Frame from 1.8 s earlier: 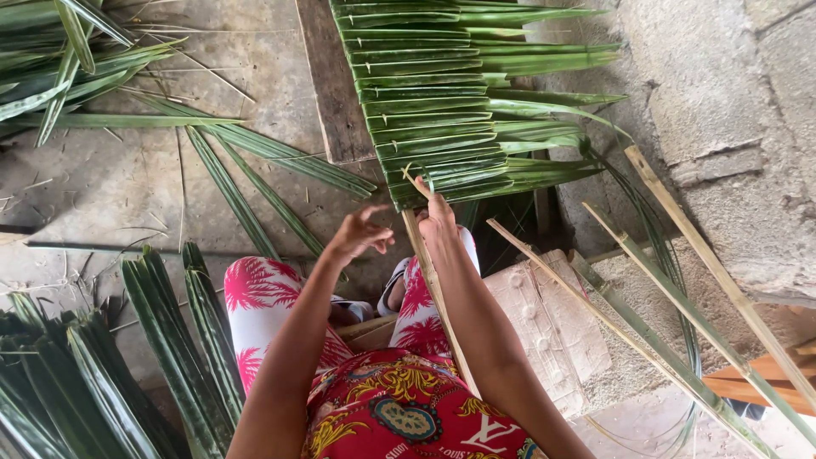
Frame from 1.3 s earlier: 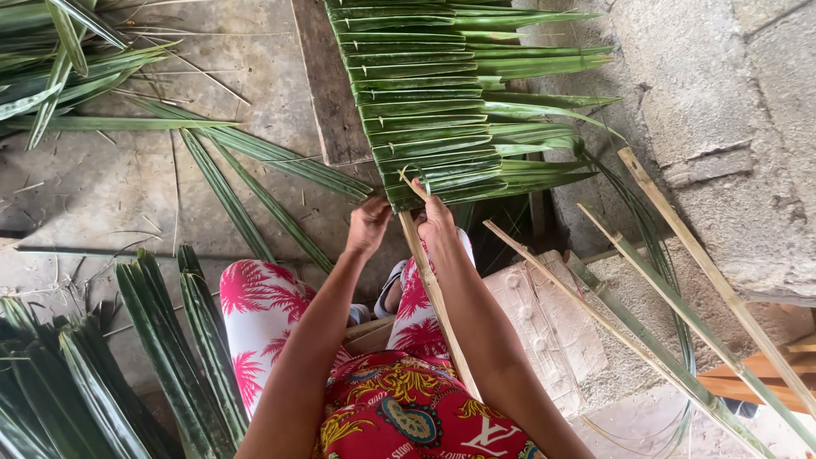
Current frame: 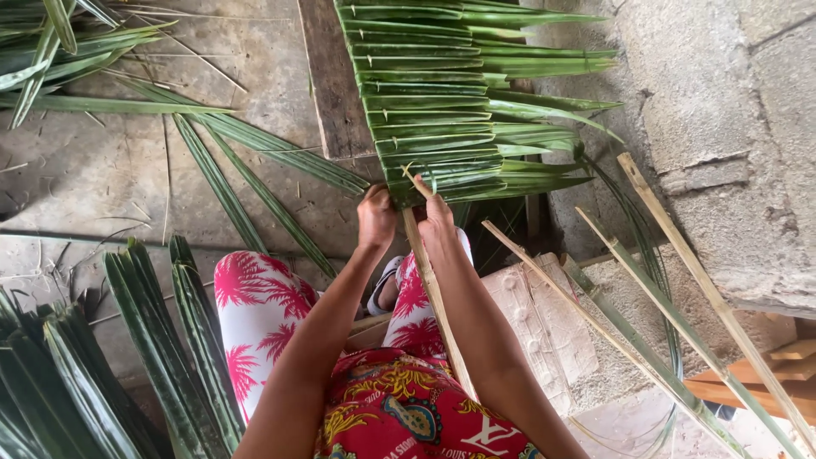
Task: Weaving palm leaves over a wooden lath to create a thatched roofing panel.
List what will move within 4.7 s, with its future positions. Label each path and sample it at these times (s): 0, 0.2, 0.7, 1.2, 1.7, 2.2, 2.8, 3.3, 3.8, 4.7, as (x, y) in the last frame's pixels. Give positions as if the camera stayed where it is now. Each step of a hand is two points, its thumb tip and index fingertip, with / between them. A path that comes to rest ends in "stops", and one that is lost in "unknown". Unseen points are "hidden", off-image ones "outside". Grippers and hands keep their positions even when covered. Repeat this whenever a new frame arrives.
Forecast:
thin stitching strip with pale tip: (414, 176) (418, 181) (412, 187) (397, 221) (422, 301) (429, 316) (511, 208) (460, 144) (447, 140) (438, 88)
woven palm panel on wooden lath: (427, 102) (433, 103) (425, 106) (410, 110) (412, 99) (416, 90) (415, 93) (425, 91) (411, 87) (348, 51)
left hand: (393, 193)/(399, 196) (403, 191)/(402, 192) (430, 204)/(429, 200) (457, 264)/(452, 266) (504, 399)/(490, 395) (505, 413)/(489, 416) (496, 174)/(522, 165) (420, 116)/(419, 117) (412, 144)/(410, 134) (159, 378)/(154, 377)
right hand: (407, 170)/(414, 187) (413, 177)/(420, 188) (417, 172)/(417, 190) (409, 179)/(404, 203) (413, 166)/(423, 184) (412, 165)/(417, 172) (443, 189)/(430, 197) (455, 193)/(431, 188) (449, 194)/(434, 191) (405, 174)/(391, 195)

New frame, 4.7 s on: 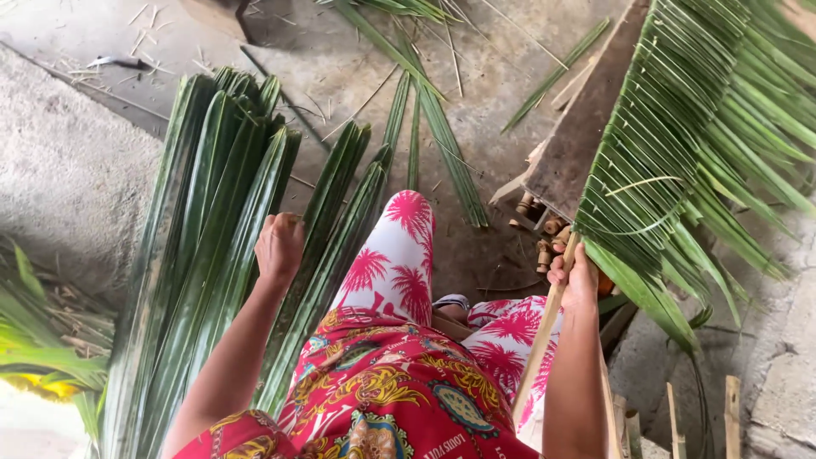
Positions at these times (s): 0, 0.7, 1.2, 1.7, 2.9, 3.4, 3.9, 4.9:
long green palm leaf with yellowish base: hidden hidden (236, 236) (189, 228) (359, 311) stops
long dark green palm leaf: hidden hidden hidden hidden (295, 247) (276, 230) (323, 245) (323, 245)
left hand: (301, 223)/(296, 219) (272, 227)/(239, 219) (268, 229)/(244, 220) (190, 203)/(193, 203) (312, 243)/(291, 236) (283, 218)/(275, 210) (306, 244)/(304, 232) (307, 213)/(294, 210)
right hand: (583, 240)/(556, 245) (594, 274)/(572, 263) (606, 288)/(586, 273) (599, 294)/(590, 286) (427, 264)/(416, 251) stops

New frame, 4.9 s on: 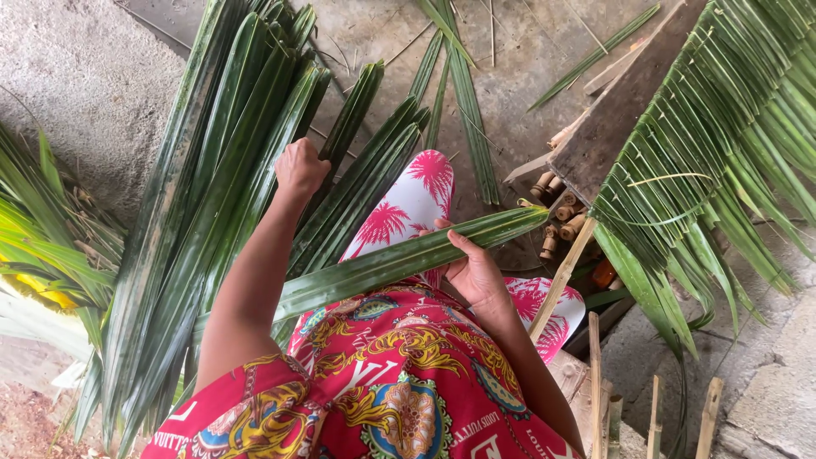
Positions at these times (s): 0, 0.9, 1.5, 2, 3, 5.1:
long green palm leaf with yellowish base: (372, 269) (372, 272) (371, 271) (407, 248) (401, 228) hidden
long dark green palm leaf: hidden (289, 179) (292, 177) (345, 47) (414, 198) hidden
left hand: (326, 167)/(313, 162) (334, 166)/(314, 155) (321, 142)/(300, 131) (438, 18)/outside (532, 215)/(537, 198) (627, 312)/(679, 264)
right hand: (447, 232)/(435, 219) (446, 234)/(435, 220) (439, 238)/(429, 226) (485, 232)/(478, 213) (558, 229)/(557, 222) unknown

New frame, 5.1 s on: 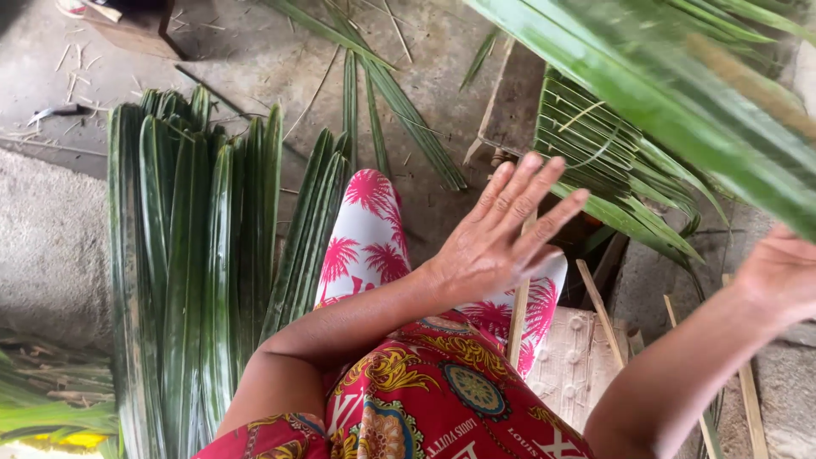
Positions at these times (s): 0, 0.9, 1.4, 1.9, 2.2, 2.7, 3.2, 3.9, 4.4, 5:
long green palm leaf with yellowish base: hidden (502, 202) (511, 198) (505, 201) (506, 201) (516, 201) (501, 200) (522, 210) (553, 218) (575, 231)
long dark green palm leaf: hidden (509, 194) (520, 189) (510, 193) (513, 192) (522, 193) (506, 191) (527, 202) (557, 211) (578, 222)
left hand: (567, 255)/(579, 197) (510, 217)/(531, 188) (520, 215)/(542, 192) (517, 211)/(537, 192) (518, 212)/(541, 195) (528, 208)/(543, 195) (496, 196)/(489, 196) (529, 201)/(506, 199) (529, 193)/(513, 195) (529, 196)/(514, 195)

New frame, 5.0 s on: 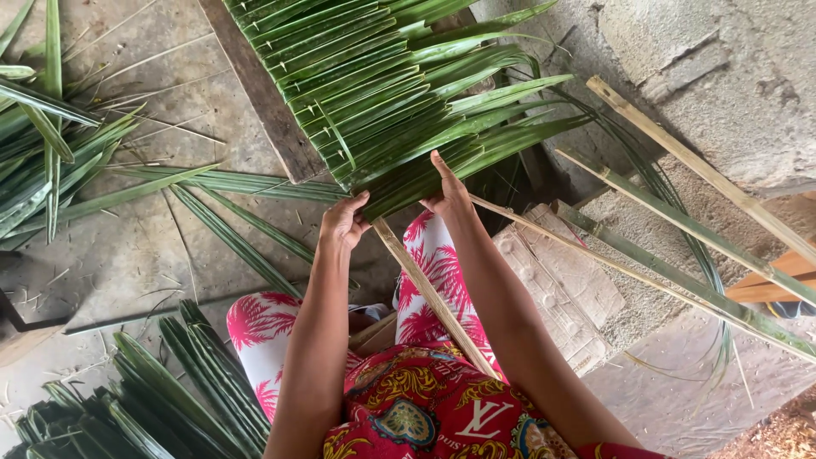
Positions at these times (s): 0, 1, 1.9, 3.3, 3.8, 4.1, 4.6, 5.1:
thin stitching strip with pale tip: (340, 138) (340, 138) (340, 138) (340, 138) (340, 138) (340, 138) (347, 121) (355, 136)
woven palm panel on wooden lath: (351, 92) (344, 111) (339, 113) (354, 102) (344, 98) (342, 94) (349, 91) (352, 97)
long green palm leaf with yellowish base: (433, 176) (437, 182) (431, 176) (428, 170) stops
long dark green palm leaf: (428, 167) (430, 174) (424, 169) (422, 162) stops
left hand: (369, 190)/(362, 197) (367, 223)/(392, 222) (361, 219)/(392, 214) (356, 184)/(356, 196) (357, 178)/(358, 192) (338, 170)/(340, 177) (334, 125)/(336, 126) (347, 164)/(346, 169)
right hand: (439, 159)/(434, 180) (441, 166)/(448, 183) (434, 157)/(444, 174) (419, 165)/(420, 180) (366, 167)/(383, 182) (368, 171)/(388, 183) (371, 176)/(395, 190) (373, 170)/(396, 184)

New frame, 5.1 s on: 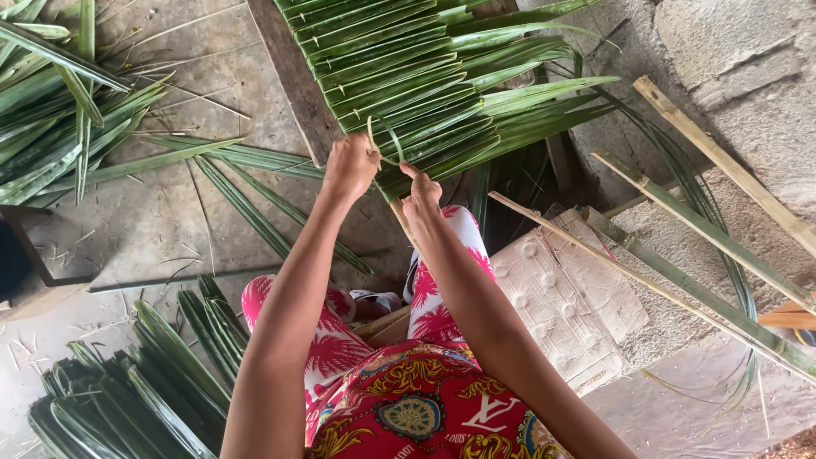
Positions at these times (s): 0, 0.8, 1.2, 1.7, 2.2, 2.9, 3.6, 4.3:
thin stitching strip with pale tip: (390, 133) (401, 145) (402, 143) (401, 146) (396, 166) (398, 165) (397, 158) (392, 160)
woven palm panel on wooden lath: (389, 89) (390, 92) (394, 91) (397, 89) (403, 97) (405, 101) (403, 97) (403, 90)
left hand: (375, 156)/(373, 161) (385, 160)/(382, 159) (384, 156)/(383, 159) (383, 187)/(384, 185) (394, 236)/(388, 213) (396, 199)/(400, 194) (394, 190)/(402, 194) (387, 179)/(384, 178)

